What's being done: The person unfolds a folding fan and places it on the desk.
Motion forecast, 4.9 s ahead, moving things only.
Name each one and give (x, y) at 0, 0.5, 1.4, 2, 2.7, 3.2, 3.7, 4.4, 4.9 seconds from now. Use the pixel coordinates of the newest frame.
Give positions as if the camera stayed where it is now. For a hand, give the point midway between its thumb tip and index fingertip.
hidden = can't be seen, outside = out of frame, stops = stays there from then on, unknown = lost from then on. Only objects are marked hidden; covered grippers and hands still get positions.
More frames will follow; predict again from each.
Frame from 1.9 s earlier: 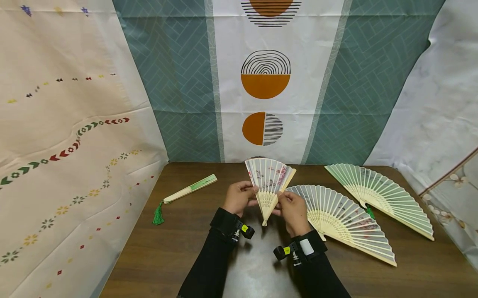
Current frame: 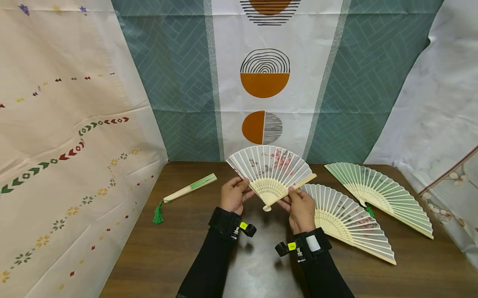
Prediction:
white folding fan with pink blossoms: (269, 171) (269, 168) (270, 164) (270, 160) (272, 159) (272, 159) (268, 171) (269, 221) (273, 238)
left hand: (247, 179) (244, 178) (241, 177) (239, 177) (240, 177) (240, 176) (235, 182) (234, 219) (236, 232)
right hand: (287, 187) (289, 186) (292, 186) (294, 185) (298, 185) (300, 183) (301, 199) (300, 255) (303, 273)

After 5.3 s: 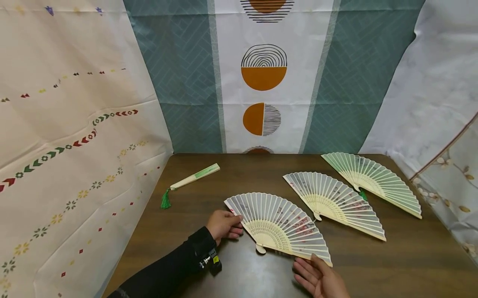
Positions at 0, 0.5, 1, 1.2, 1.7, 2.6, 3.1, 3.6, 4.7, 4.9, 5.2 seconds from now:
green folding fan with tree print and tassel: (196, 176) (196, 176) (196, 176) (196, 176) (196, 176) (197, 180) (199, 182) (223, 166) (259, 172) stops
left hand: (240, 220) (238, 221) (234, 214) (231, 197) (219, 168) (195, 182) (195, 180) (220, 166) (255, 176) stops
right hand: (304, 255) (307, 260) (311, 250) (311, 221) (268, 175) (251, 177) (253, 178) (254, 167) (256, 177) stops

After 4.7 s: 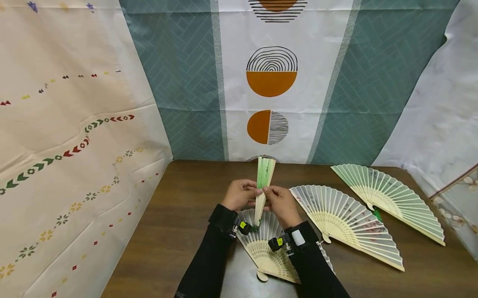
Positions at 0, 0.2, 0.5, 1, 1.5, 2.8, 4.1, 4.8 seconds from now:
green folding fan with tree print and tassel: (263, 186) (263, 186) (265, 185) (266, 183) (267, 179) (269, 169) (270, 160) (272, 156)
left hand: (259, 189) (259, 190) (260, 190) (259, 188) (256, 185) (249, 179) (243, 174) (244, 172)
right hand: (260, 190) (262, 191) (263, 191) (266, 188) (270, 187) (281, 182) (290, 180) (294, 179)

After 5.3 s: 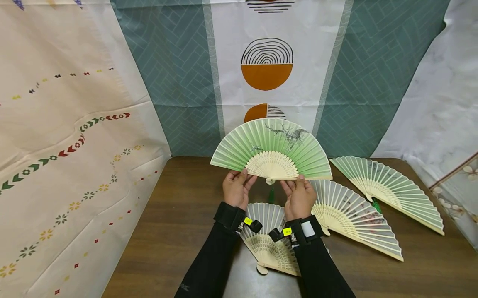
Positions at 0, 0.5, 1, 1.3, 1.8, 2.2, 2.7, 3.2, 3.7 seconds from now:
green folding fan with tree print and tassel: (271, 148) (272, 149) (271, 149) (272, 148) (272, 151) (262, 153) (218, 161) (202, 174) hidden
left hand: (244, 168) (244, 170) (243, 169) (241, 167) (240, 170) (231, 173) (193, 182) (177, 194) unknown
right hand: (296, 173) (296, 175) (297, 174) (297, 174) (296, 174) (287, 176) (244, 171) (227, 174) unknown

